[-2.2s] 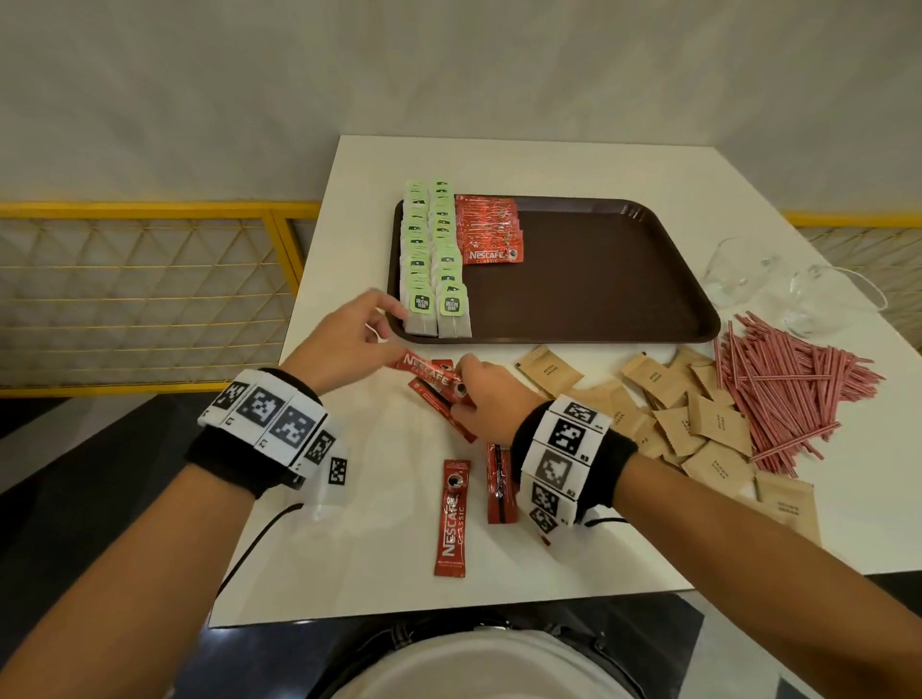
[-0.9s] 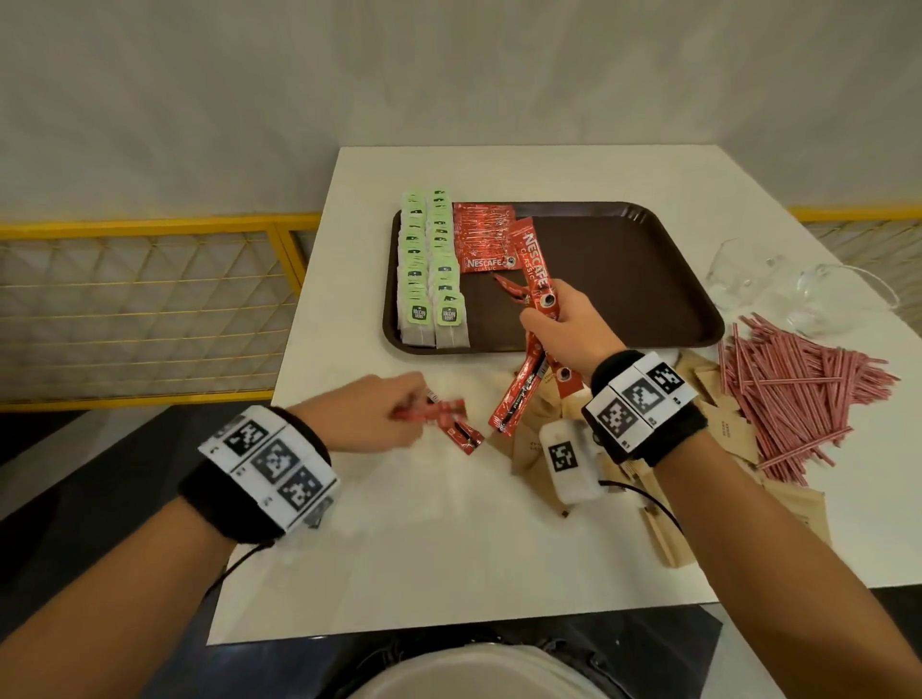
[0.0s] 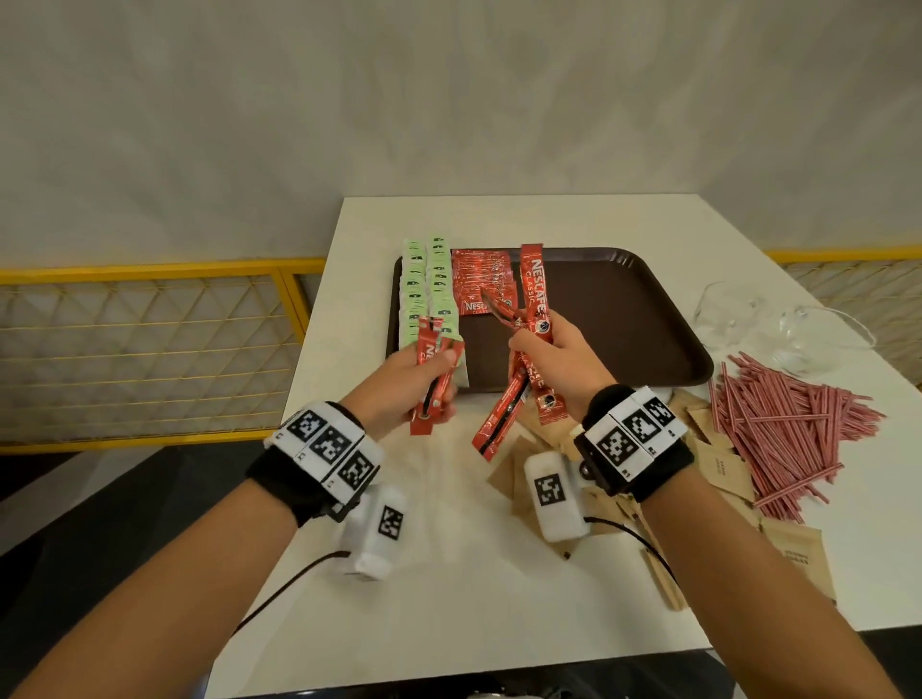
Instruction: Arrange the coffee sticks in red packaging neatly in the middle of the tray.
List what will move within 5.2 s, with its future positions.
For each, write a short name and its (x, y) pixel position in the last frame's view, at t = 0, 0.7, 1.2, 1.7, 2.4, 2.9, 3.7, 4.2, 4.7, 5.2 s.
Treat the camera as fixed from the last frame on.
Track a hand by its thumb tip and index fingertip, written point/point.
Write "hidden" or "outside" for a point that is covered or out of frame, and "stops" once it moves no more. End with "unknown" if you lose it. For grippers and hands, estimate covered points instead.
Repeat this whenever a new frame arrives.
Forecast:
bunch of red Nescafe sticks: (431, 375) (450, 332) (442, 308) (468, 325) (431, 330) (389, 341) (406, 315) (375, 321) (376, 315) (383, 318)
bunch of red Nescafe sticks: (537, 324) (533, 311) (532, 332) (501, 299) hidden hidden hidden hidden hidden hidden
red Nescafe coffee stick: (503, 411) (497, 499) (497, 499) (497, 499) (497, 499) (483, 454) (467, 306) (492, 312) (484, 312) (484, 315)
left hand: (460, 348)/(465, 353) (493, 300)/(495, 308) (460, 274)/(467, 268) (507, 294)/(514, 287) (461, 316)/(459, 302) (414, 327)/(422, 319) (440, 299)/(435, 289) (408, 306)/(403, 296) (410, 299)/(404, 291) (414, 302)/(410, 296)
right hand: (510, 336)/(504, 326) (506, 316)/(499, 296) (506, 334)/(494, 291) (477, 278)/(457, 277) (437, 361)/(458, 398) (464, 456)/(479, 447) (492, 315)/(486, 307) (510, 306)/(508, 302) (492, 306)/(508, 301) (492, 319)/(510, 305)

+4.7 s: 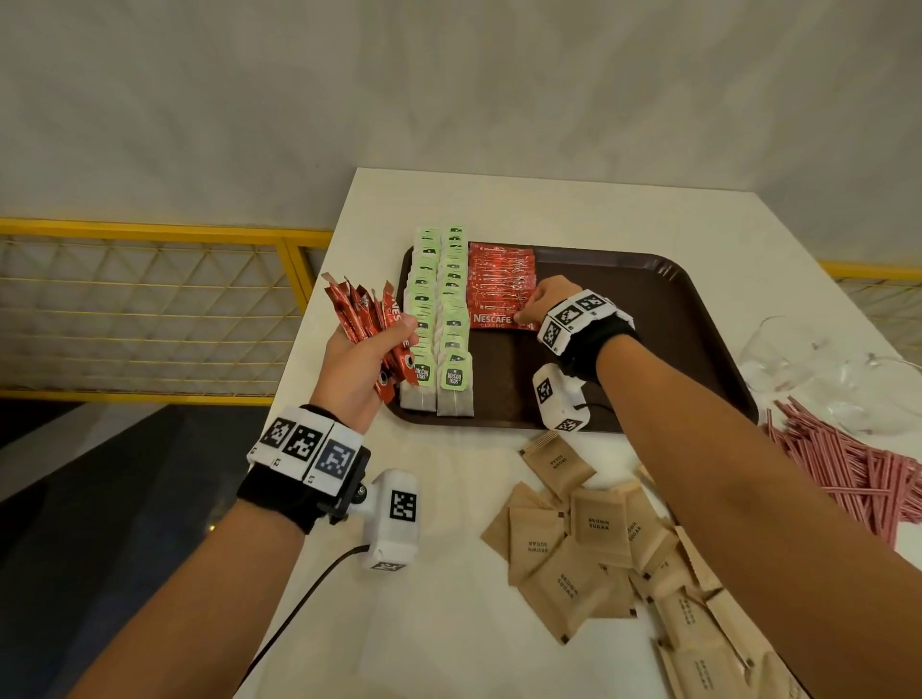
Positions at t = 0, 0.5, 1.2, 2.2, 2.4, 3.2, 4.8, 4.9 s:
bunch of red Nescafe sticks: (373, 331) (381, 335) (396, 328) (390, 339) (385, 339) (391, 343) (385, 337) (386, 337)
red Nescafe coffee stick: hidden hidden (420, 314) (517, 333) (502, 330) (501, 328) hidden hidden
left hand: (413, 317)/(408, 304) (418, 319)/(415, 309) (428, 296)/(443, 297) (425, 311)/(428, 315) (421, 311)/(420, 319) (424, 311)/(431, 322) (420, 311)/(419, 321) (420, 311)/(421, 322)
right hand: (509, 318)/(528, 314) (508, 333)/(529, 319) (430, 341)/(436, 331) (545, 343)/(548, 334) (521, 338)/(535, 332) (522, 340)/(539, 321) unknown

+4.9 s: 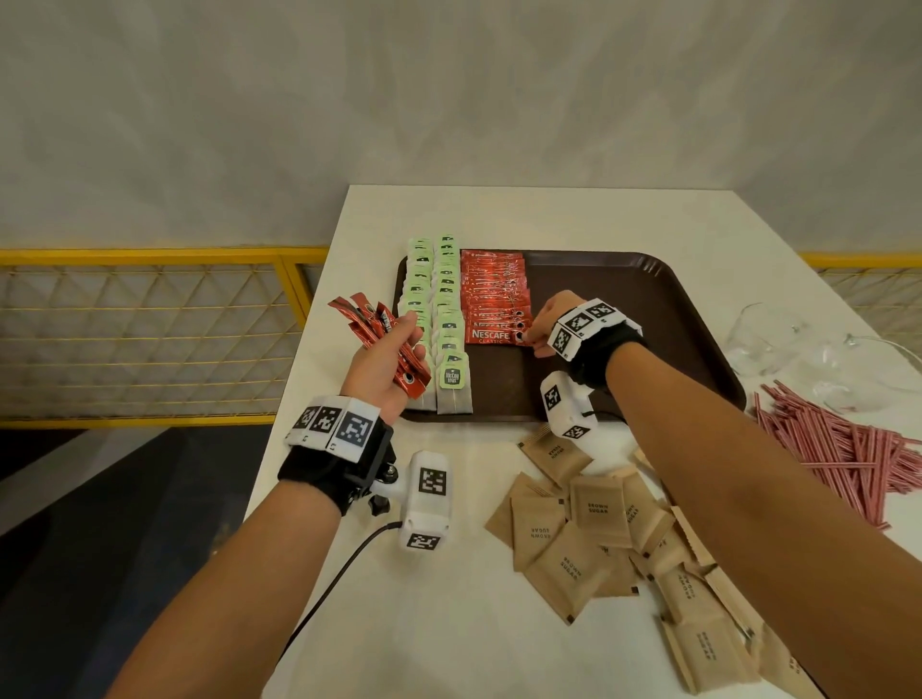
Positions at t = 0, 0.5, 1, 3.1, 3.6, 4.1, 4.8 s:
bunch of red Nescafe sticks: (385, 340) (394, 343) (399, 337) (360, 336) (388, 343) (410, 330) (420, 332)
red Nescafe coffee stick: hidden hidden (442, 342) hidden (498, 342) stops
red Nescafe coffee stick: hidden hidden hidden hidden hidden (435, 329) (476, 336)
left hand: (416, 314)/(418, 325) (426, 309)/(430, 324) (436, 312)/(444, 312) (404, 319)/(402, 316) (402, 301)/(418, 324) (425, 295)/(440, 299) (463, 326)/(455, 321)

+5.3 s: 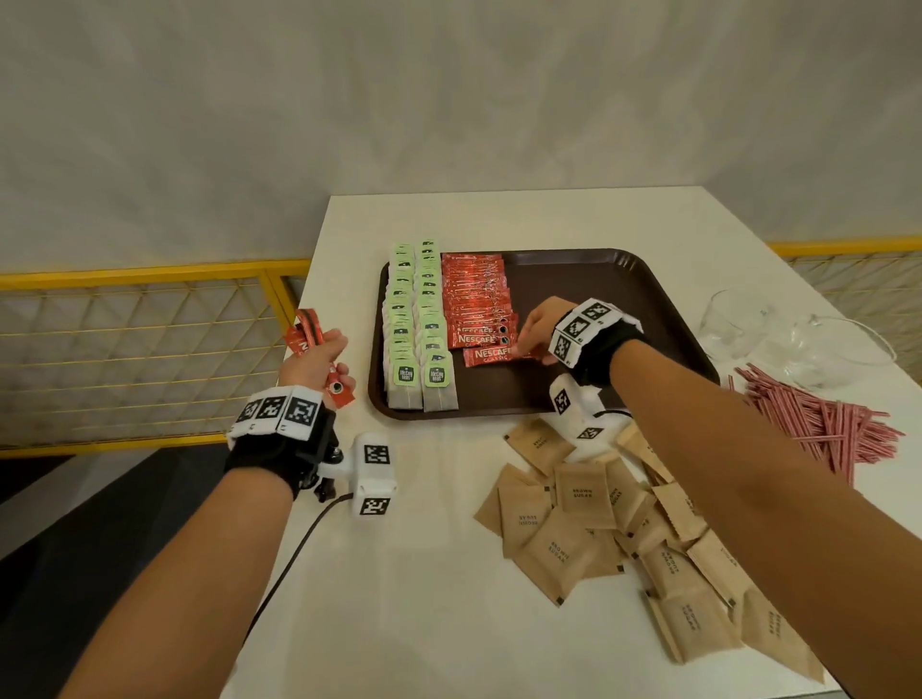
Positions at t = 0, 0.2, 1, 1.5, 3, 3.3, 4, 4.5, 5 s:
bunch of red Nescafe sticks: (318, 357) (330, 367) (352, 346) (405, 336) (401, 337) (349, 335) (344, 360) (349, 361) (358, 350)
red Nescafe coffee stick: hidden hidden hidden hidden (450, 334) (498, 361) (470, 352) stops
left hand: (345, 341)/(337, 337) (358, 355)/(353, 350) (351, 301)/(370, 332) (414, 281)/(440, 313) (448, 325)/(444, 320) (394, 328)/(387, 321) (383, 352)/(373, 346) (386, 354)/(378, 349) (347, 289)/(375, 326)
right hand: (508, 357)/(521, 348) (492, 352)/(513, 342) (485, 355)/(514, 326) (415, 314)/(418, 315) (462, 338)/(462, 330) (500, 360)/(502, 353) (475, 350)/(472, 324) (474, 345)/(480, 329) (464, 342)/(471, 325)

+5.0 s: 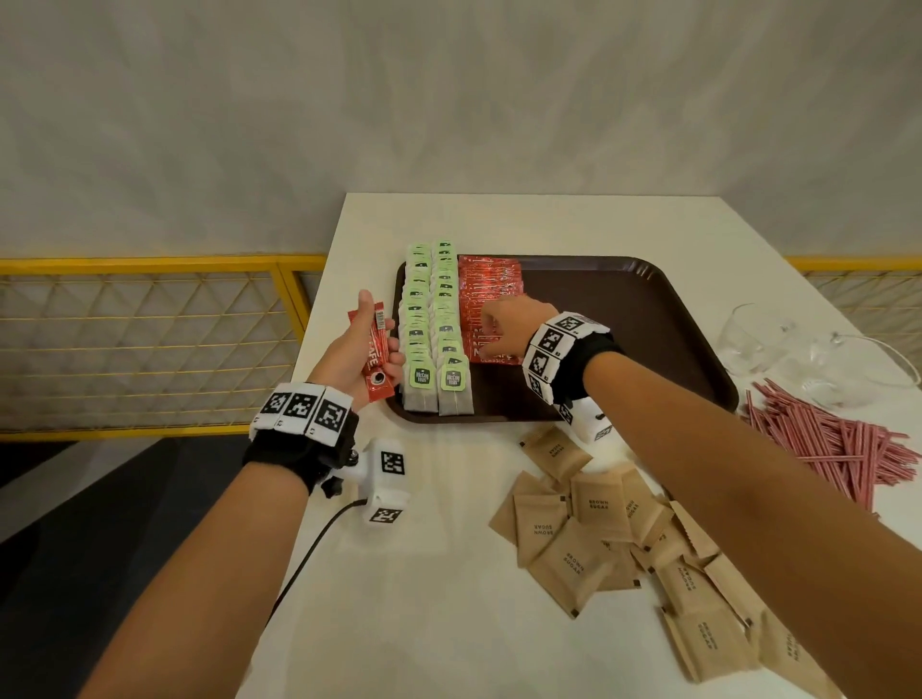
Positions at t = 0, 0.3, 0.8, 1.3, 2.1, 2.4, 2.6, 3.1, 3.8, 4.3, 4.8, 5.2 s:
bunch of red Nescafe sticks: (376, 350) (404, 345) hidden hidden hidden hidden hidden hidden hidden hidden hidden hidden
red Nescafe coffee stick: hidden hidden (479, 353) (527, 358) (500, 364) (505, 370) (505, 370) (505, 370) (505, 370) hidden hidden hidden
red Nescafe coffee stick: hidden hidden (417, 325) (389, 327) (388, 339) (406, 332) (434, 322) (466, 332) (512, 375) (500, 364) (503, 372) (500, 373)
left hand: (368, 288)/(394, 327) (380, 293)/(414, 322) (450, 306)/(452, 303) (420, 311)/(420, 312) (393, 309)/(401, 322) (414, 308)/(420, 312) (430, 302)/(432, 307) (444, 331)/(438, 317) (395, 322)/(395, 319) (393, 383)/(393, 368) (393, 383)/(400, 371) (394, 381)/(401, 371)
right hand: (480, 346)/(488, 329) (435, 321)/(457, 326) (458, 350)/(468, 344) (528, 356)/(528, 349) (506, 354)/(511, 346) (494, 339)/(506, 336) (457, 324)/(460, 331) (459, 348)/(461, 327) (520, 372)/(521, 366) (508, 368)/(516, 359) (504, 369)/(518, 346) (515, 384)/(535, 346)

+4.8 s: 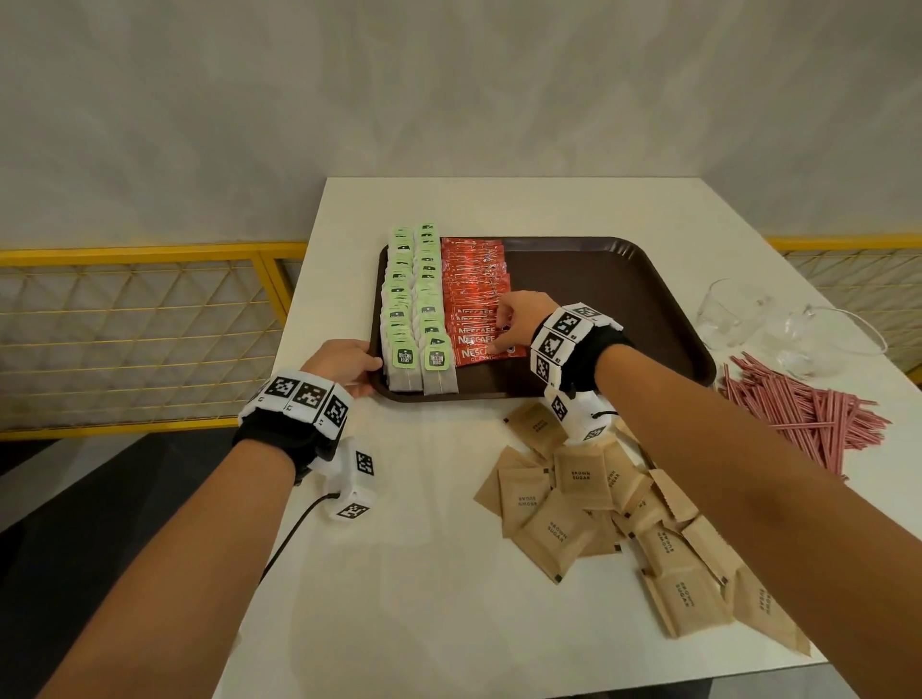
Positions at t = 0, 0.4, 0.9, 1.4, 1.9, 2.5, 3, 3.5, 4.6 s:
left hand: (377, 365)/(384, 353) (378, 363)/(385, 353) (378, 363)/(381, 351) (377, 363)/(381, 353) (376, 364)/(383, 353) (379, 362)/(382, 350) (371, 322)/(388, 311) (377, 314)/(383, 303) (369, 318)/(383, 291)
right hand: (487, 348)/(501, 325) (498, 362)/(518, 325) (492, 355)/(517, 318) (492, 349)/(531, 308) (488, 310)/(499, 288) (473, 347)/(505, 289) (523, 243)/(522, 273) (498, 246)/(497, 284) (477, 269)/(499, 262)

